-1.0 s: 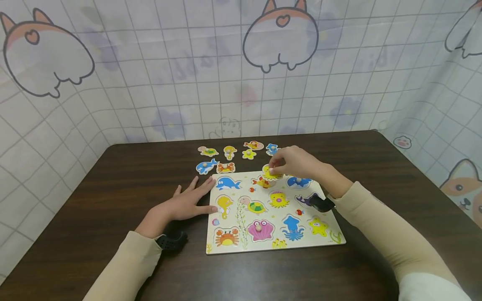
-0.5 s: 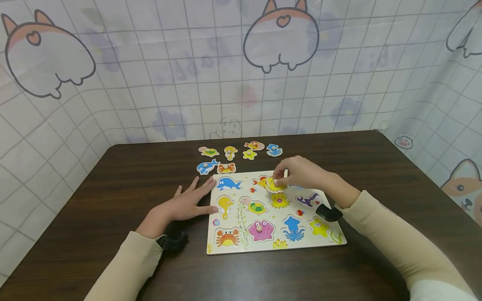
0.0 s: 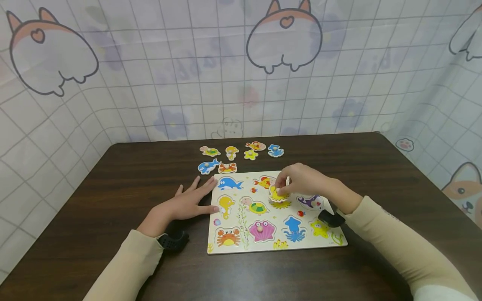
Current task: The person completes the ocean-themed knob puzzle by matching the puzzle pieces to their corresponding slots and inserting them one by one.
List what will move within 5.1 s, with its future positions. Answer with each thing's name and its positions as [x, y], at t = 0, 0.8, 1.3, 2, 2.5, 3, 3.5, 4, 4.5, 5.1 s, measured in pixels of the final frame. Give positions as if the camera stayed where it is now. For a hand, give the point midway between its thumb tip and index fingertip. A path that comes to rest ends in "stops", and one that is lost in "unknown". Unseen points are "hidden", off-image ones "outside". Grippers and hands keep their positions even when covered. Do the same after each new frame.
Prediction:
right hand: [275, 191] [277, 197] [277, 198] [277, 198] [277, 196] [281, 164] [280, 144] [279, 143] [273, 147] [274, 149]

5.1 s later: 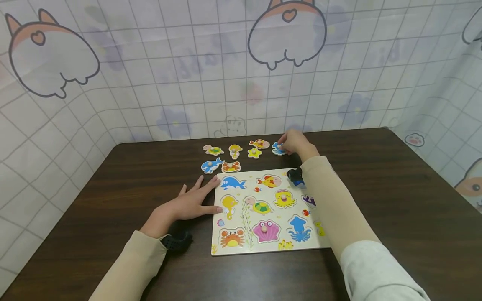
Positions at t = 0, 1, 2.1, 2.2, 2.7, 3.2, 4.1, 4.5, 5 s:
blue squid puzzle piece: [279, 149] [276, 145] [275, 155] [276, 157] [281, 172] [291, 189] [298, 214] [300, 222] [300, 227]
right hand: [278, 147] [275, 144] [274, 155] [274, 156] [280, 172] [290, 189] [295, 212] [297, 218] [295, 222]

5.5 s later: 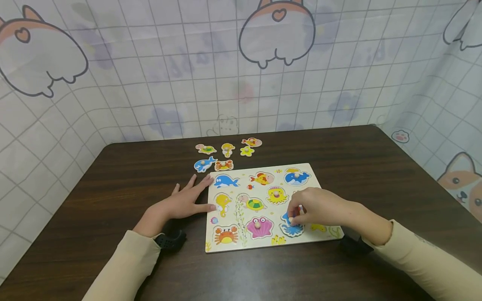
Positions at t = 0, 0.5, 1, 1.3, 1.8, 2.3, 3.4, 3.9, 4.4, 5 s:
right hand: [287, 220] [287, 221] [289, 214] [289, 195] [270, 165] [245, 149] [224, 161] [225, 166] [224, 165] [228, 159]

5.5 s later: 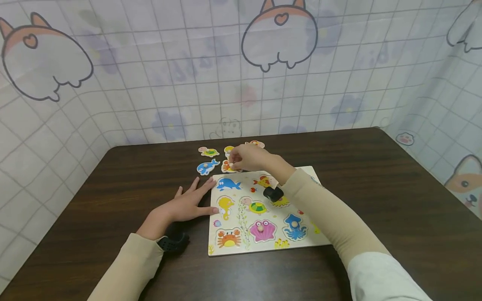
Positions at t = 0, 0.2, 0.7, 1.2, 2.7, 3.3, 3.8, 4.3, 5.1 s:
orange crab puzzle piece: [230, 166] [230, 169] [234, 178] [235, 191] [228, 237] stops
right hand: [233, 167] [232, 170] [236, 179] [237, 192] [229, 234] stops

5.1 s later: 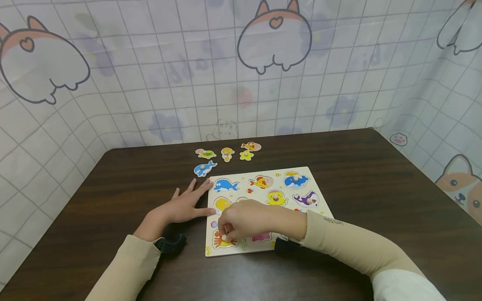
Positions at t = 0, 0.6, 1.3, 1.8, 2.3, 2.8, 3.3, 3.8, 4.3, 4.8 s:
yellow starfish puzzle piece: [246, 156] [246, 156] [246, 156] [246, 156] [245, 155] [245, 155] [246, 155] [250, 151] [251, 153] [261, 164]
right hand: [225, 237] [230, 218] [242, 160] [244, 152] [245, 154] [245, 155] [246, 154] [250, 152] [251, 153] [261, 164]

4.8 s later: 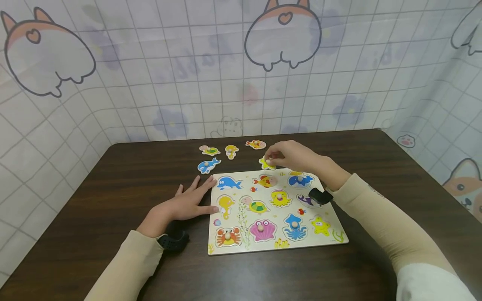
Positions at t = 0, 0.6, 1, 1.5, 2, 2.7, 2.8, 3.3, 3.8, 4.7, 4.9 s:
yellow starfish puzzle piece: [267, 163] [287, 176] [302, 188] [316, 209] [319, 220] [319, 224] stops
right hand: [266, 163] [286, 177] [299, 190] [312, 207] [315, 218] [314, 223] [314, 223] [314, 223] [314, 224] [317, 185] [312, 170]

